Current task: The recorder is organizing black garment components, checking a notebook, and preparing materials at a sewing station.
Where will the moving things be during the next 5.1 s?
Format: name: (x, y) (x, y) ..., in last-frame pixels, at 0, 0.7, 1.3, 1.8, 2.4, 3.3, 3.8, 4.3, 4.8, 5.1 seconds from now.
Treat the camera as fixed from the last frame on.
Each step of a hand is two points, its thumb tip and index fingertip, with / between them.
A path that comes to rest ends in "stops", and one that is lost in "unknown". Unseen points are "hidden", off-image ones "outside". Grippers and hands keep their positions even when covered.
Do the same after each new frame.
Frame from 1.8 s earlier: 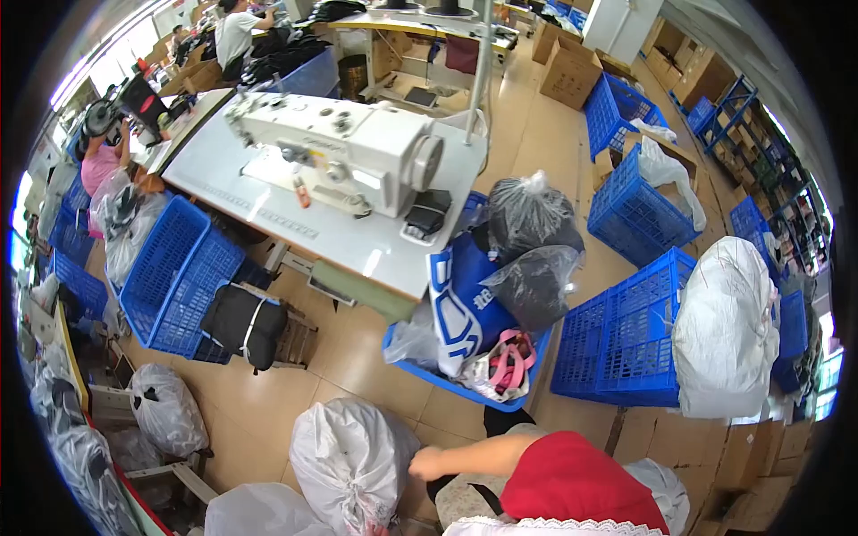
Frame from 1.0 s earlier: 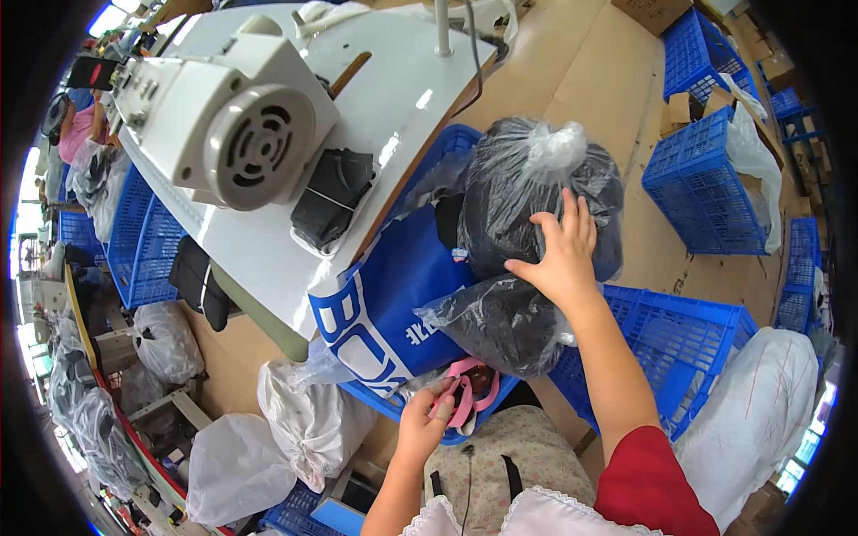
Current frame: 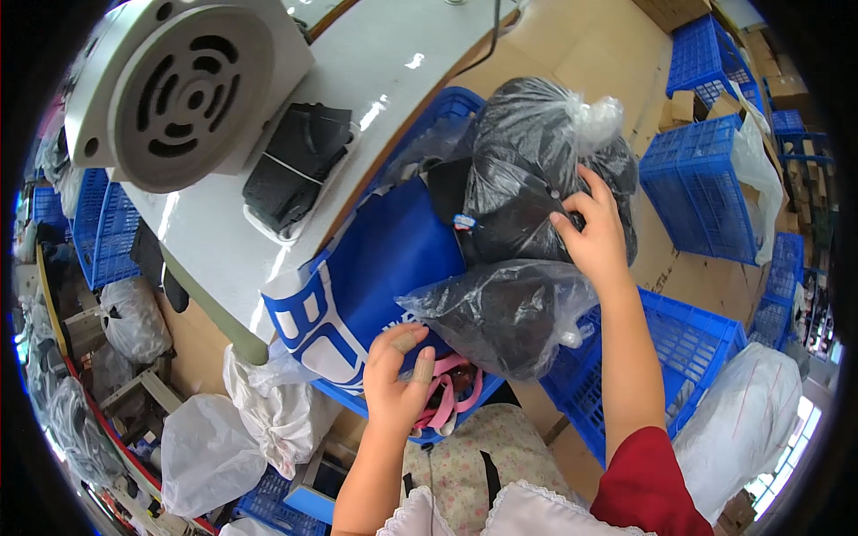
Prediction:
small clear bag of black fabric pieces: (507, 316) (504, 359) (463, 368) (455, 307) (450, 367) (400, 404) (401, 414) (384, 431) (293, 491) (250, 456)
left hand: (427, 350)/(421, 335) (463, 394)/(483, 362) (421, 408)/(425, 396) (381, 339)/(380, 323) (385, 330)/(405, 314) (387, 357)/(415, 332) (386, 359)/(420, 332) (357, 371)/(393, 337) (260, 467)/(253, 424) (217, 455)/(216, 429)
right hand: (558, 218)/(571, 214) (548, 216)/(559, 210) (546, 214)/(556, 208) (549, 228)/(561, 210) (554, 457)/(568, 376) (516, 514)/(545, 468) (522, 520)/(554, 481) (516, 524)/(537, 490) outside/(378, 524) outside/(285, 468)

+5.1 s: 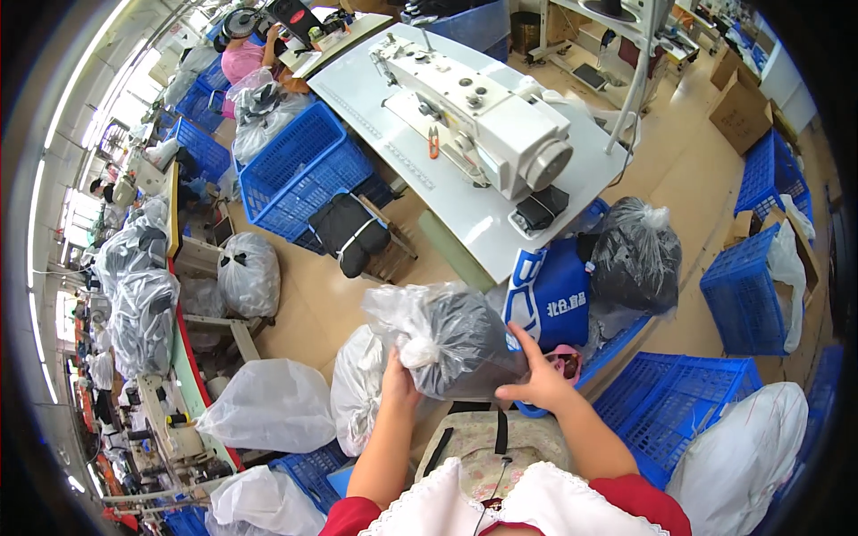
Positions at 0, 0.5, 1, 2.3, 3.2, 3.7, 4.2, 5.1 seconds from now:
small clear bag of black fabric pieces: (456, 343) (494, 355) (486, 341) (236, 231) (368, 91) (367, 92) (355, 106) (340, 100)
left hand: (405, 348)/(412, 334) (415, 387)/(428, 374) (434, 369)/(434, 356) (214, 259)/(224, 254) (340, 85)/(345, 83) (338, 92)/(340, 85) (334, 100)/(340, 90) (345, 76)/(345, 70)
right hand: (499, 394)/(514, 327) (539, 383)/(532, 359) (534, 361)/(525, 344) (385, 205)/(390, 205) (381, 148)/(387, 149) (386, 146)/(391, 145) (344, 99)/(367, 85) (342, 82)/(345, 75)

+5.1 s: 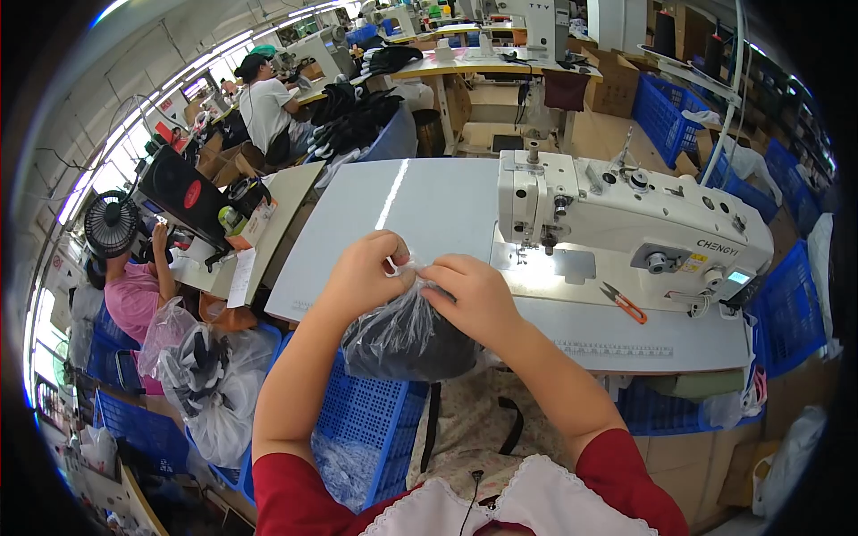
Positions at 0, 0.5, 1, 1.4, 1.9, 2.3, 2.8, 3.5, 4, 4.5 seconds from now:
small clear bag of black fabric pieces: (409, 332) (409, 335) (404, 299) (405, 291) (362, 262) (363, 253) (360, 253) (372, 256) stops
left hand: (409, 276)/(400, 263) (393, 272)/(386, 263) (373, 199)/(373, 198) (381, 260)/(371, 248) (328, 223)/(339, 203) (328, 226)/(339, 209) (328, 224)/(316, 205) (348, 292)/(306, 258) (366, 302)/(341, 269) (431, 320)/(412, 276)
right hand: (431, 291)/(433, 272) (434, 273)/(438, 270) (423, 223)/(424, 221) (383, 202)/(386, 196) (425, 256)/(423, 202) (521, 377)/(511, 365) (634, 403)/(628, 400) (710, 378)/(708, 373) (696, 403)/(699, 387) (704, 394)/(705, 387)

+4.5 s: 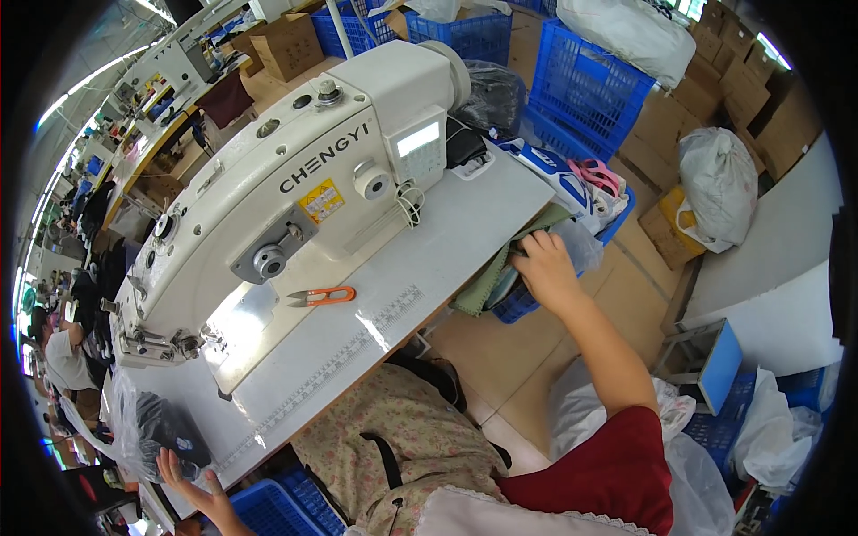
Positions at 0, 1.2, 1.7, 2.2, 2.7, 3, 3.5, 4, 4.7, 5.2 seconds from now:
lined notebook with blue cover: (507, 277) (361, 369) (341, 369) (330, 373) (328, 378) (324, 383) (320, 400) (374, 398) (497, 341) (500, 337)
left hand: (206, 468)/(169, 452) (341, 407)/(334, 382) (332, 412)/(318, 385) (333, 419)/(311, 392) (331, 424)/(306, 397) (328, 427)/(306, 398) (323, 442)/(307, 416) (346, 435)/(335, 406) (440, 355)/(465, 341) (443, 354)/(472, 338)
right hand: (524, 268)/(518, 261) (389, 363)/(383, 336) (366, 362)/(359, 343) (356, 371)/(349, 344) (353, 378)/(347, 346) (350, 380)/(345, 353) (344, 403)/(336, 372) (523, 295)/(522, 287) (512, 271)/(505, 266) (499, 246)/(496, 239)

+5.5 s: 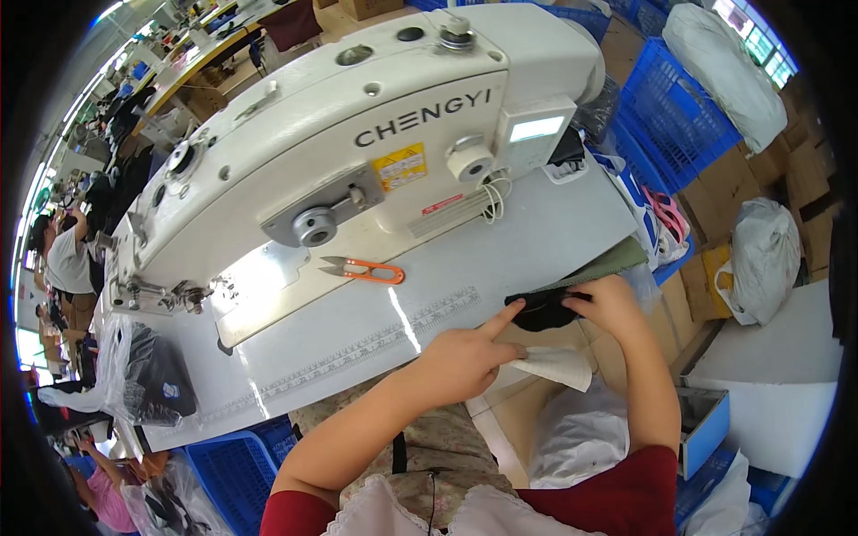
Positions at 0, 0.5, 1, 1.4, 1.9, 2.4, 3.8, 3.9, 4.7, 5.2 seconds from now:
lined notebook with blue cover: (552, 367) (461, 352) (414, 353) (394, 344) (449, 337) (482, 369) (414, 388) (414, 386) (373, 349) (373, 351)
black and silver pen: hidden (606, 329) (556, 348) (507, 385) hidden hidden (480, 356) (481, 355) (444, 363) (395, 363)
left hand: (483, 368)/(516, 359) (407, 379)/(413, 345) (369, 387)/(370, 349) (357, 387)/(354, 347) (392, 416)/(393, 382) (438, 435)/(468, 424) (383, 389)/(382, 351) (384, 392)/(387, 353) (351, 356)/(352, 330) (351, 359)/(356, 335)
right hand: (575, 307)/(573, 294) (655, 287)/(639, 286) (609, 294)/(593, 307) (500, 346)/(491, 335) (472, 343)/(472, 319) (524, 321)/(472, 315) (447, 355)/(435, 344) (445, 354)/(433, 342) (525, 322)/(463, 349) (363, 346)/(378, 354)

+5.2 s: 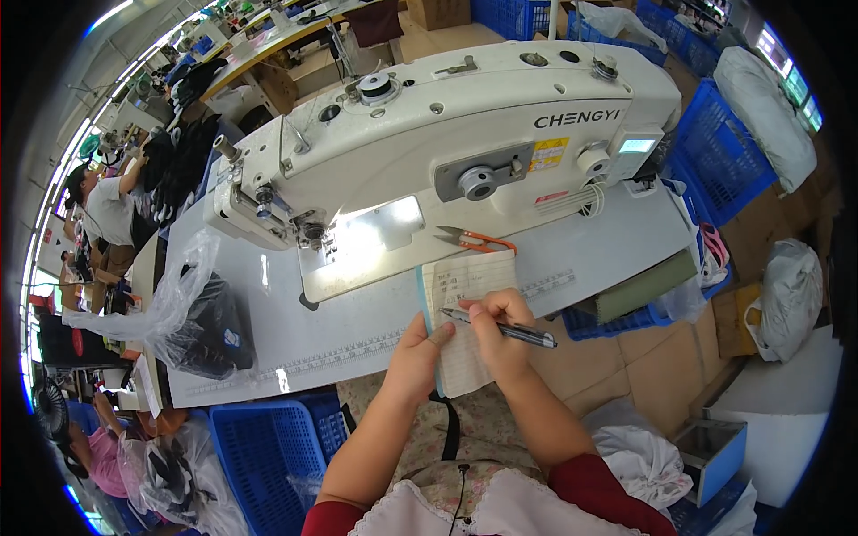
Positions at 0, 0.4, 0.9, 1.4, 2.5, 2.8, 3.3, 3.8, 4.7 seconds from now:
right hand: (472, 309)/(485, 318) (469, 309)/(481, 320) (484, 302)/(497, 314) (481, 293)/(482, 292) (457, 299)/(468, 308) (458, 300)/(469, 309) (462, 297)/(471, 306) (464, 296)/(475, 305) (469, 292)/(482, 300)

